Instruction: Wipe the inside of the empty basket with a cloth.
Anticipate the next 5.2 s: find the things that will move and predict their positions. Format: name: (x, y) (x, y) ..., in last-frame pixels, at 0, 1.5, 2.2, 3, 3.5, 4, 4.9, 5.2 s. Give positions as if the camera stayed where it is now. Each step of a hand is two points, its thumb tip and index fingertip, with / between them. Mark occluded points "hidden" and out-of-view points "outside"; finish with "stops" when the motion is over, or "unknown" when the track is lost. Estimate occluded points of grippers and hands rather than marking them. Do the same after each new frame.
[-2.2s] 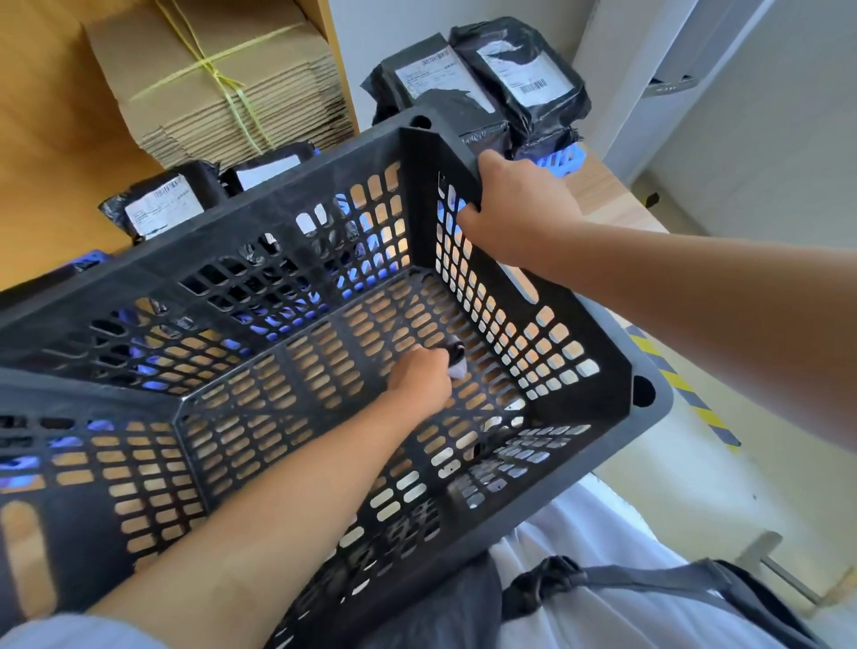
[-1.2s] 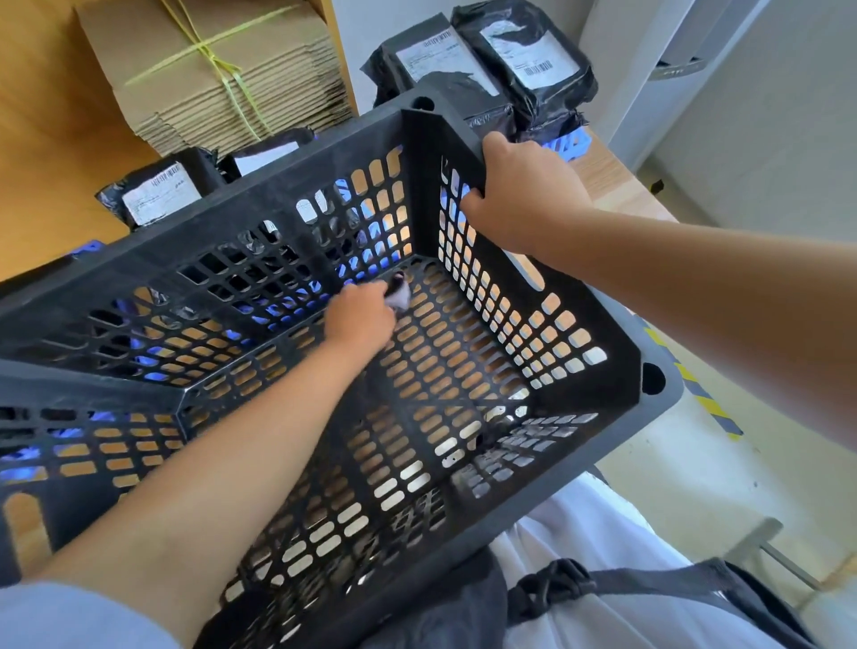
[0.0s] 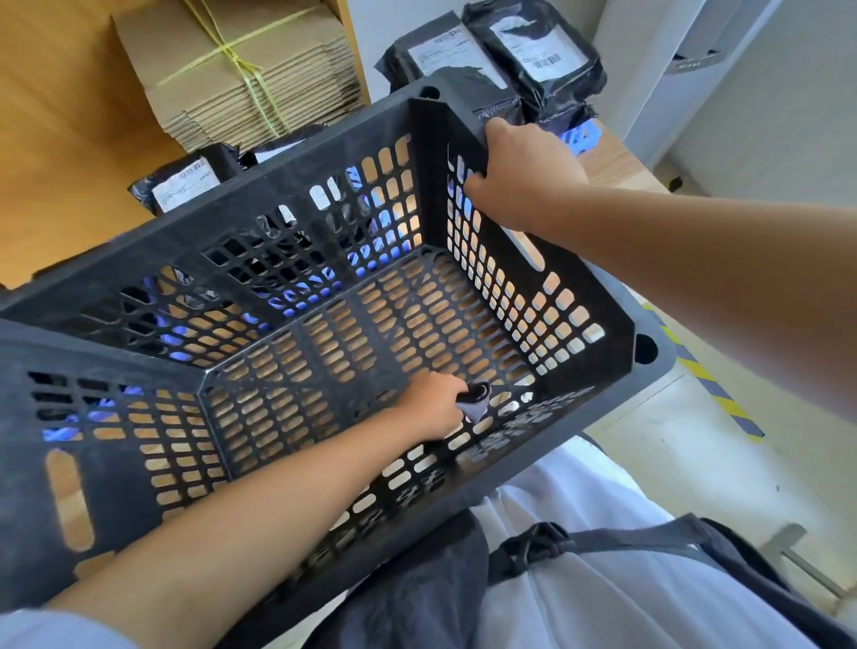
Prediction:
black plastic basket: (341, 355) (345, 347) (368, 363) (360, 371) (364, 383) (366, 385) (374, 375) (367, 365)
gray and pink cloth: (470, 401) (427, 404) (358, 298) (406, 375) (376, 345) (419, 437) (339, 382) (310, 372)
left hand: (453, 404)/(455, 404) (434, 393)/(417, 388) (343, 320)/(351, 307) (401, 385)/(400, 392) (364, 371)/(372, 348) (395, 452)/(425, 443) (341, 344)/(328, 355) (297, 332)/(288, 344)
right hand: (480, 166)/(492, 150) (420, 288)/(393, 247) (422, 305)/(427, 268) (423, 306)/(427, 267) (424, 305)/(428, 267) (423, 305)/(427, 267) (421, 307)/(423, 270) (315, 333)/(315, 348)

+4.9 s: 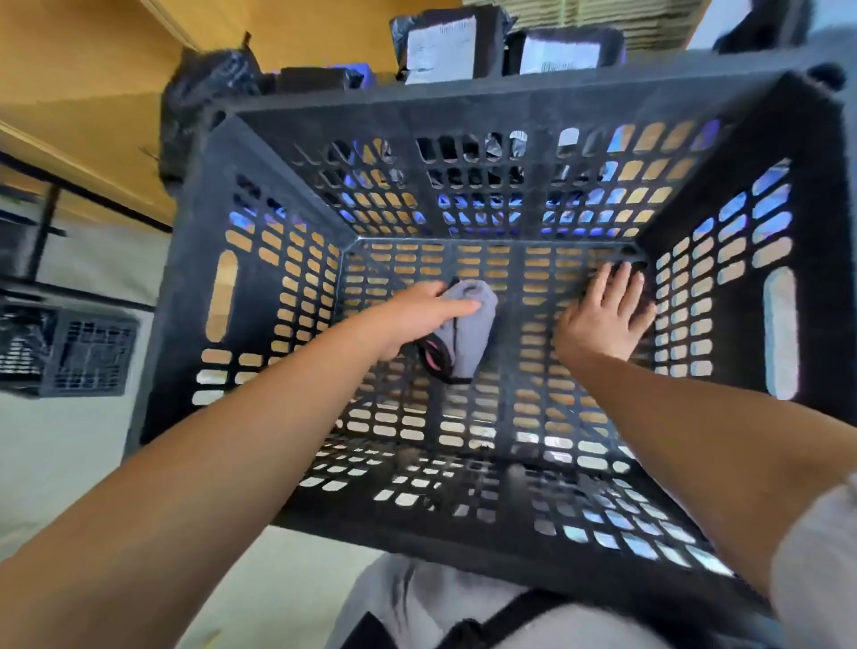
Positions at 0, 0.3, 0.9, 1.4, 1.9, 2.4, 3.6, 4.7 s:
gray and pink cloth: (458, 331) (440, 309) (538, 332) (505, 275) (480, 257) (481, 338) (490, 345) (479, 346)
left hand: (483, 300)/(464, 297) (453, 267)/(438, 269) (371, 201)/(394, 205) (384, 145)/(382, 69) (357, 137)/(356, 128) (369, 145)/(363, 130) (372, 151)/(364, 126) (376, 149)/(365, 121)
right hand: (581, 306)/(611, 268) (467, 277)/(458, 290) (515, 318)/(529, 320) (511, 287)/(513, 262) (488, 270)/(486, 253) (485, 338)/(489, 338) (499, 354)/(499, 349) (480, 359)/(483, 339)

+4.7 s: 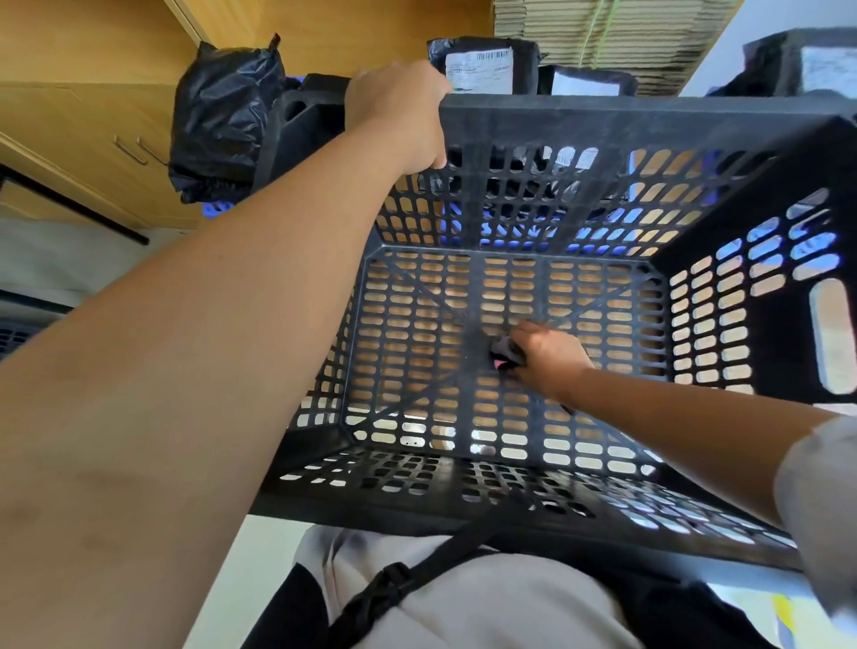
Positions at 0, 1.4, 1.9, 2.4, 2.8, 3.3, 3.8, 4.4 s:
gray and pink cloth: (510, 355) (488, 276) (472, 362) (487, 271) (479, 370) (481, 311) (477, 321) (473, 433)
right hand: (512, 367)/(514, 348) (485, 285)/(483, 270) (481, 365)/(481, 368) (493, 283)/(479, 280) (491, 372)/(479, 376) (487, 315)/(488, 317) (485, 328)/(480, 332) (473, 441)/(461, 451)

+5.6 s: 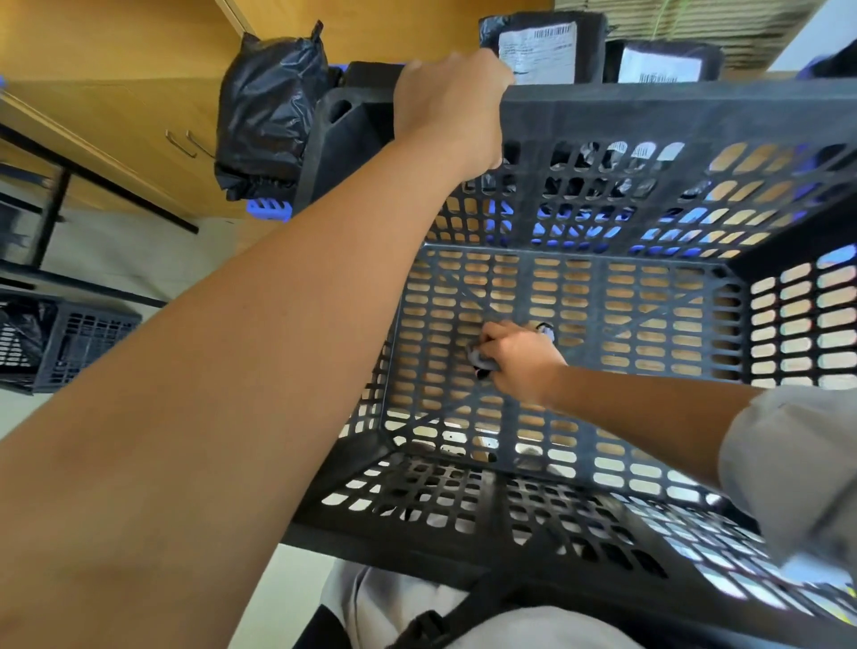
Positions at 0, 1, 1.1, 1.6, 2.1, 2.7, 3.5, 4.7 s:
black plastic basket: (569, 359) (580, 360) (585, 364) (578, 376) (578, 376) (540, 353) (530, 344) (524, 350)
gray and pink cloth: (493, 353) (553, 369) (575, 352) (535, 397) (501, 417) (474, 259) (478, 363) (447, 427)
left hand: (485, 143)/(490, 115) (501, 161)/(521, 83) (511, 159)/(541, 28) (511, 360)/(506, 343) (470, 345)/(467, 302) (330, 238)/(330, 223) (331, 240)/(331, 238) (327, 242)/(333, 229)
right hand: (499, 365)/(497, 371) (517, 350)/(513, 345) (537, 332)/(533, 340) (507, 372)/(471, 359) (469, 412)/(460, 397) (481, 266)/(471, 246) (456, 352)/(443, 353) (453, 424)/(424, 418)

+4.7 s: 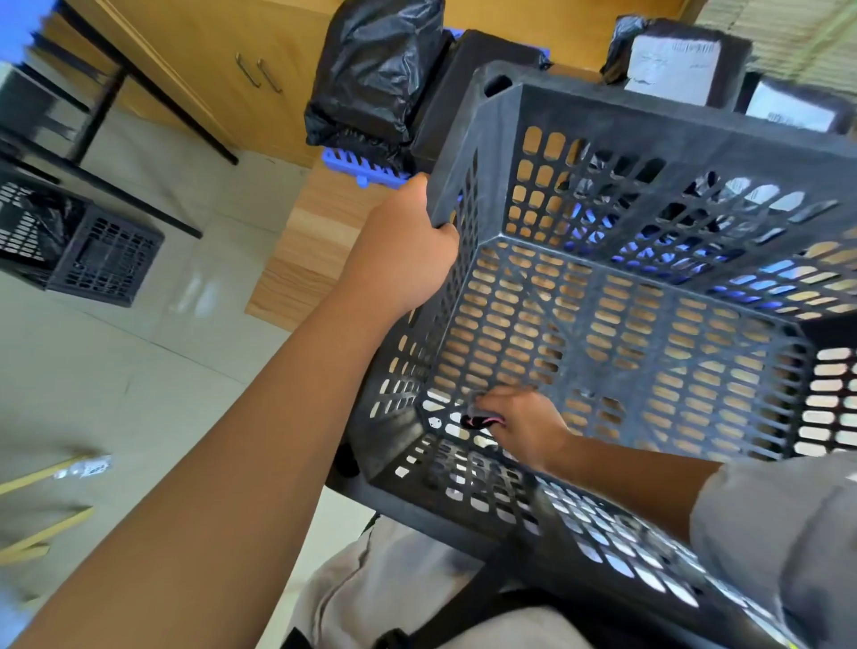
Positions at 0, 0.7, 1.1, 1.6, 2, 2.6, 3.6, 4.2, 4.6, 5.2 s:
gray and pink cloth: (487, 420) (508, 269) (488, 304) (495, 317) (496, 303) (514, 274) (493, 345) (505, 263) (477, 287) (436, 414)
right hand: (495, 419)/(466, 406) (520, 282)/(511, 272) (504, 313)/(486, 304) (508, 321)/(482, 311) (510, 308)/(504, 308) (529, 278)/(510, 269) (498, 354)/(488, 342) (501, 264)/(498, 256) (480, 299)/(473, 279) (448, 416)/(420, 416)

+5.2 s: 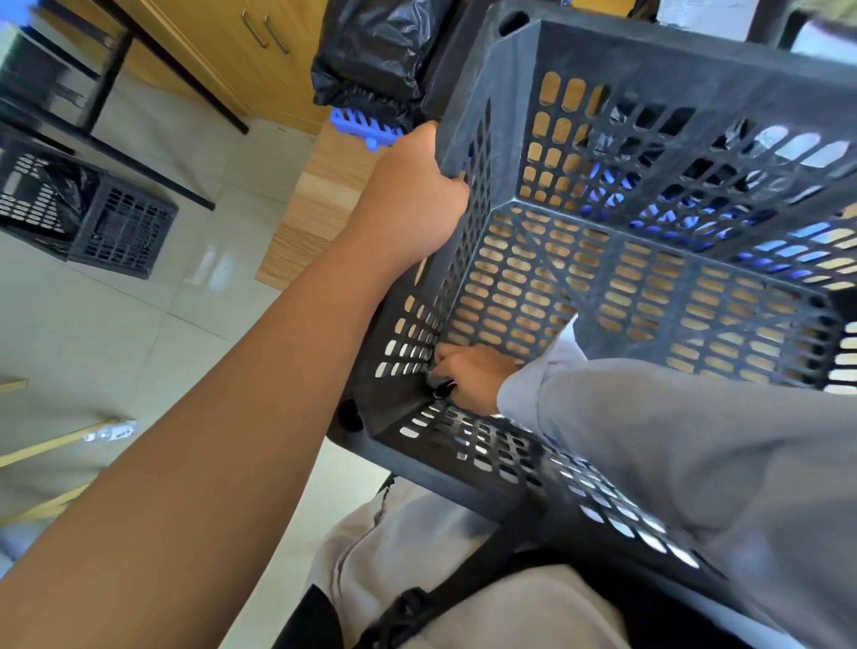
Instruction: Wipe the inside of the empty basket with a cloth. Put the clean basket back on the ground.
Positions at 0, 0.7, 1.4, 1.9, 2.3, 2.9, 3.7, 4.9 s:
black plastic basket: (616, 328) (629, 330) (635, 323) (635, 323) (635, 323) (635, 323) (635, 323) (663, 347)
gray and pink cloth: (445, 383) (545, 378) (755, 470) outside outside outside outside hidden
left hand: (457, 175)/(465, 161) (458, 177)/(453, 156) (816, 493)/(811, 447) outside outside outside outside (448, 189)/(434, 216)
right hand: (457, 384)/(429, 384) (505, 378)/(512, 373) (833, 515)/(813, 444) outside outside outside outside outside

